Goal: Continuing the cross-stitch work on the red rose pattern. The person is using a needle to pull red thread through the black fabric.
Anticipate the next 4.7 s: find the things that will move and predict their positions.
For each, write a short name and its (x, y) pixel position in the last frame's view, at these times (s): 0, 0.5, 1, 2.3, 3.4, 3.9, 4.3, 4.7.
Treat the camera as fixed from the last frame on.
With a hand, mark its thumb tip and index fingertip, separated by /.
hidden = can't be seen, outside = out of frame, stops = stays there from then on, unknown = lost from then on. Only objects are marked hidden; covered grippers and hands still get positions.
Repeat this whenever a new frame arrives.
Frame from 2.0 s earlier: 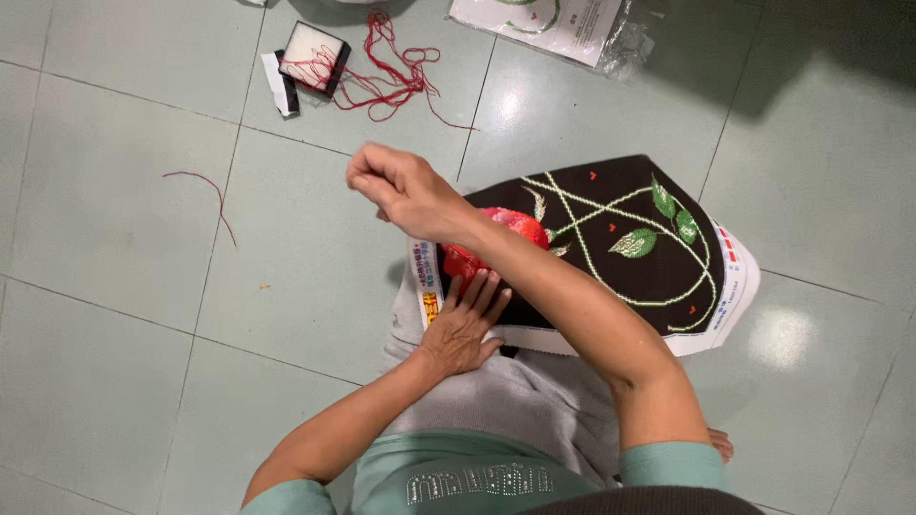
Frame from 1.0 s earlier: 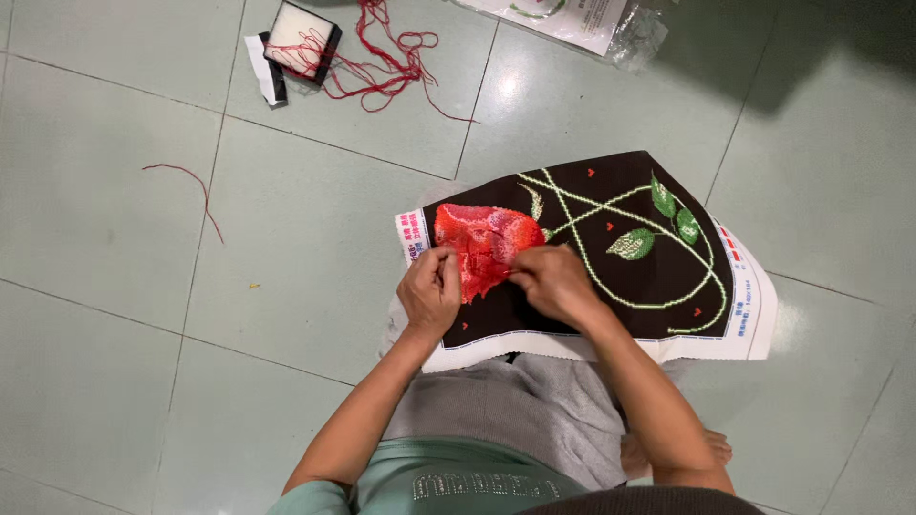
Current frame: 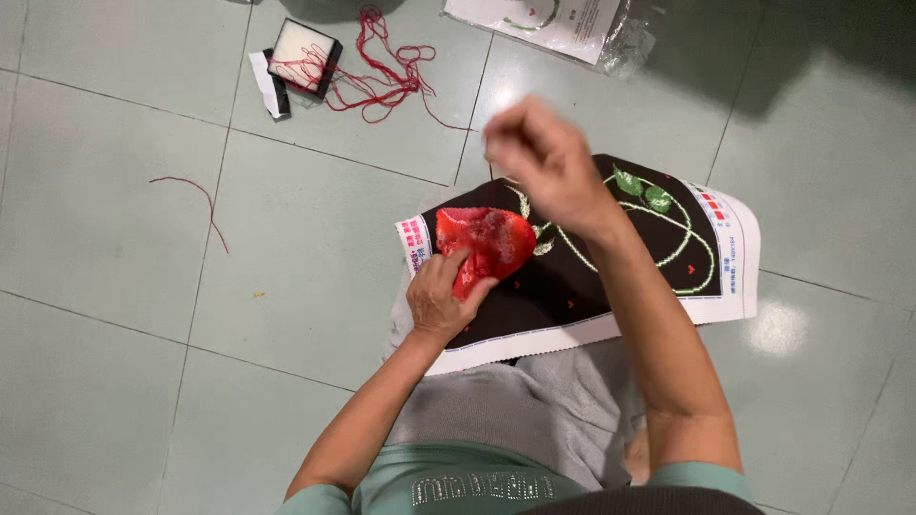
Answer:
black cross-stitch fabric with red rose: (570, 257) (572, 257) (565, 248) (569, 250) (568, 250) (560, 249) stops
needle with red thread: (490, 169) (484, 261) (523, 255) (500, 245) (574, 220) (575, 194) (596, 205) (614, 213)
left hand: (496, 276)/(468, 251) (484, 250)/(477, 253) (469, 258)/(479, 242) (509, 256)/(511, 251) (527, 293)/(497, 233) (473, 300)/(384, 240) (464, 294)/(382, 230) (439, 295)/(425, 301)
right hand: (494, 147)/(489, 142) (484, 279)/(486, 273) (533, 259)/(538, 262) (508, 253)/(497, 226) (600, 234)/(592, 212) (628, 155)/(606, 143) unknown

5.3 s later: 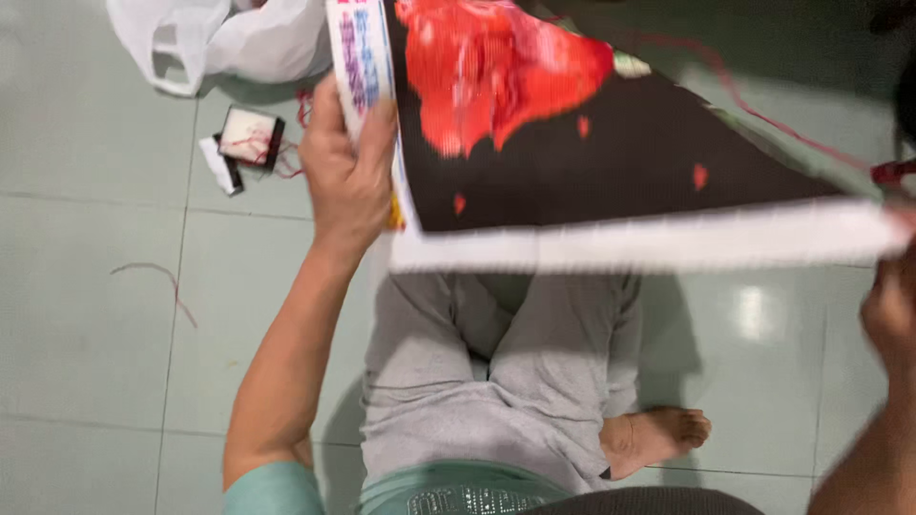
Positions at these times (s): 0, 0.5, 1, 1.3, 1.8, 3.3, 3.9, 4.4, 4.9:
black cross-stitch fabric with red rose: (630, 122) (535, 322) (531, 310) (531, 305) (533, 306) (531, 314) (543, 314) stops
needle with red thread: (737, 97) (598, 367) (534, 303) (529, 308) (527, 303) (517, 308) (522, 317) (518, 327) (511, 321)
left hand: (387, 110)/(373, 72) (404, 315)/(366, 277) (470, 338)/(406, 273) (472, 342)/(403, 270) (471, 344)/(404, 272) (433, 302)/(433, 304) (460, 325)/(450, 318) (464, 339)/(449, 336) (461, 345)/(452, 319)
right hand: (882, 251)/(864, 223) (632, 489)/(615, 457) (468, 322)/(472, 301) (451, 302)/(456, 297) (446, 310)/(453, 305) (445, 347)/(450, 344) (448, 358)/(447, 350) (514, 342)/(502, 337) (490, 337)/(474, 326)

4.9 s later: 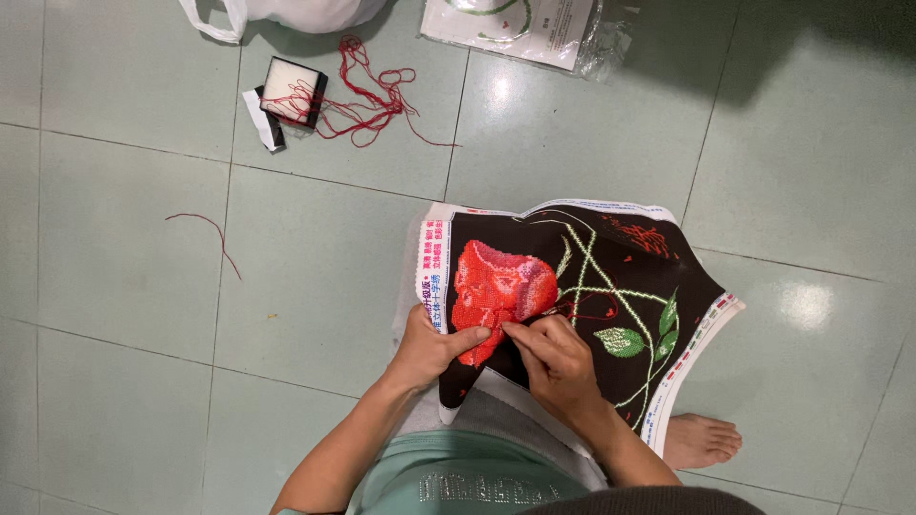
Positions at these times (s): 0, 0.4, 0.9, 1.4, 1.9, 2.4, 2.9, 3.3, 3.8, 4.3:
left hand: (487, 335)/(480, 307) (485, 336)/(479, 310) (484, 337)/(478, 314) (487, 328)/(475, 336) (489, 327)/(484, 306) (495, 326)/(487, 301) (495, 326)/(489, 301) (497, 327)/(495, 302) (504, 326)/(500, 311) (514, 327)/(511, 302)
right hand: (516, 336)/(502, 324) (512, 335)/(496, 325) (514, 337)/(499, 328) (508, 341)/(496, 323) (513, 329)/(500, 324) (516, 326)/(504, 322) (515, 326)/(504, 322) (518, 328)/(506, 325) (526, 333)/(515, 330) (529, 331)/(522, 329)

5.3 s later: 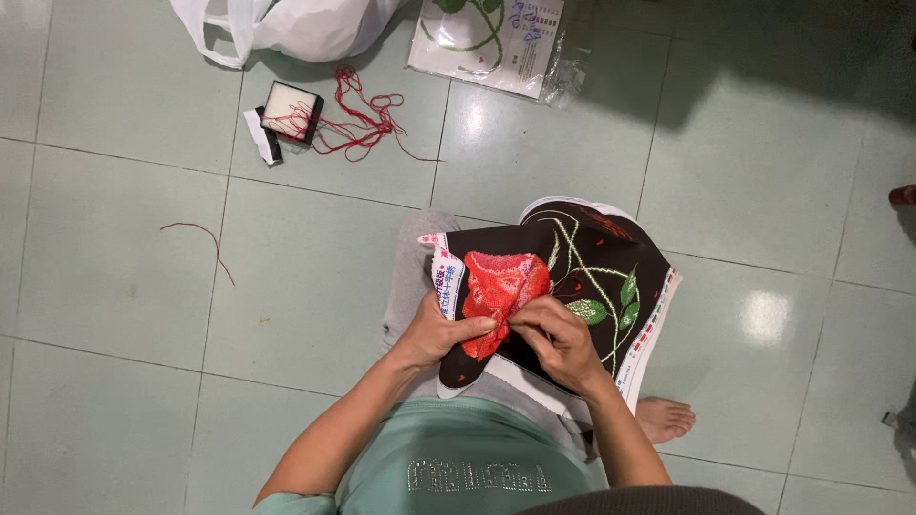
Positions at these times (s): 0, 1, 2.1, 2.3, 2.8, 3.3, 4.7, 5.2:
needle with red thread: (524, 303) (522, 301) (523, 302) (523, 301) (523, 301) (522, 303) (484, 280) (574, 185)
left hand: (494, 324)/(490, 300) (493, 316)/(490, 292) (489, 318)/(486, 294) (490, 318)/(487, 293) (489, 318)/(488, 295) (495, 322)/(492, 299) (468, 288)/(466, 278) (468, 297)/(464, 294)
right hand: (514, 325)/(509, 322) (513, 324)/(502, 319) (516, 325)/(503, 318) (515, 325)/(503, 319) (516, 325)/(503, 318) (512, 324)/(505, 322) (492, 260)/(493, 276) (884, 97)/(811, 32)

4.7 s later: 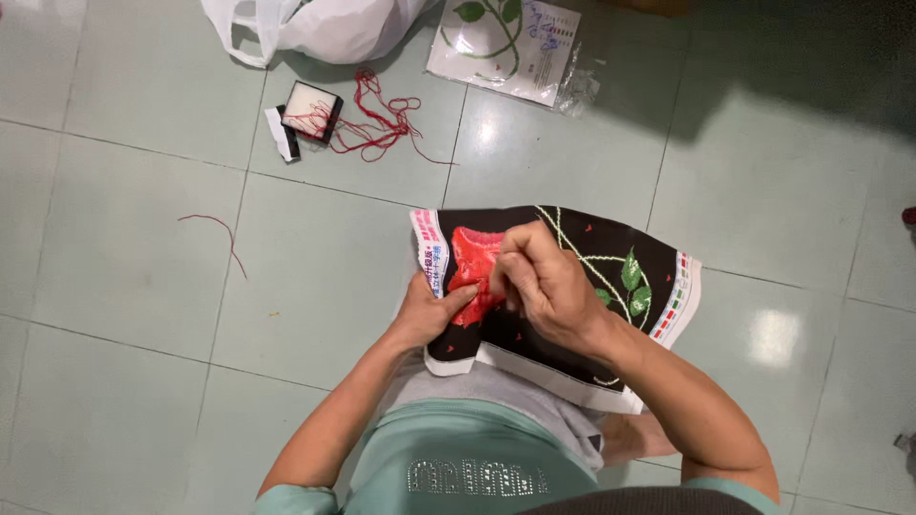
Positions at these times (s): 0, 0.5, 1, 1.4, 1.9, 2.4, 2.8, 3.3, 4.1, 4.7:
needle with red thread: (495, 275) (588, 172) (692, 192) (540, 249) (539, 251) (538, 258) (539, 261) (540, 262) stops
left hand: (477, 287)/(475, 277) (477, 297)/(473, 294) (475, 299)/(472, 280) (475, 296)/(469, 277) (472, 294)/(466, 279) (473, 318)/(462, 292) (481, 317)/(470, 288) (480, 313)/(473, 291) (478, 317)/(477, 302) (487, 308)/(480, 283)
right hand: (504, 254)/(504, 271) (892, 80)/(820, 21) outside/(900, 45) (488, 289)/(480, 280) (493, 302)/(491, 303) (504, 322)/(497, 305) (505, 322)/(495, 312) (507, 325)/(492, 312) (505, 326)/(492, 312) (514, 320)/(499, 312)

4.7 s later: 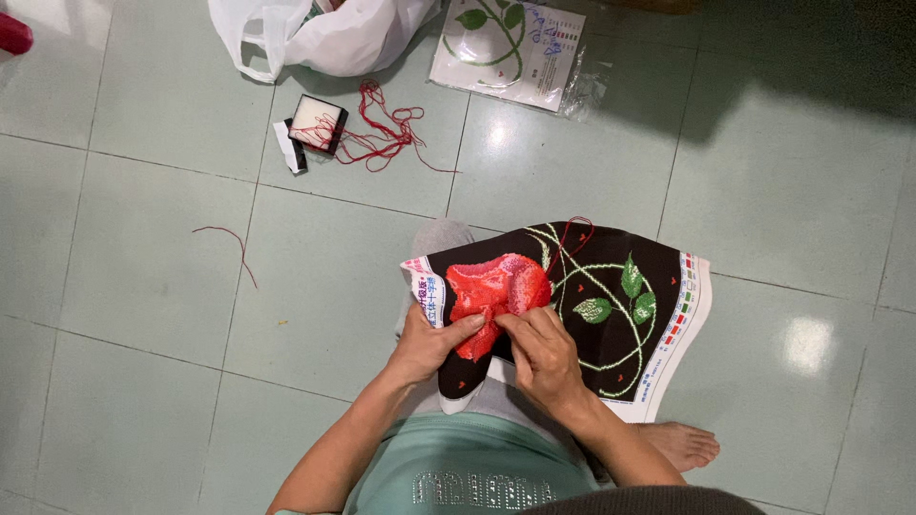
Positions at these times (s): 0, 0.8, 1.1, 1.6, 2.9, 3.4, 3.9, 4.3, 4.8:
needle with red thread: (547, 272) (548, 272) (548, 272) (549, 274) (548, 275) (548, 273) (547, 286) (478, 318) (526, 271)
right hand: (513, 332)/(498, 323) (514, 325)/(497, 321) (512, 327)/(499, 326) (510, 329)/(502, 329) (513, 330)/(501, 330) (509, 329)/(504, 329) (498, 327)/(495, 322) (462, 348)/(459, 338) (625, 194)/(621, 189)

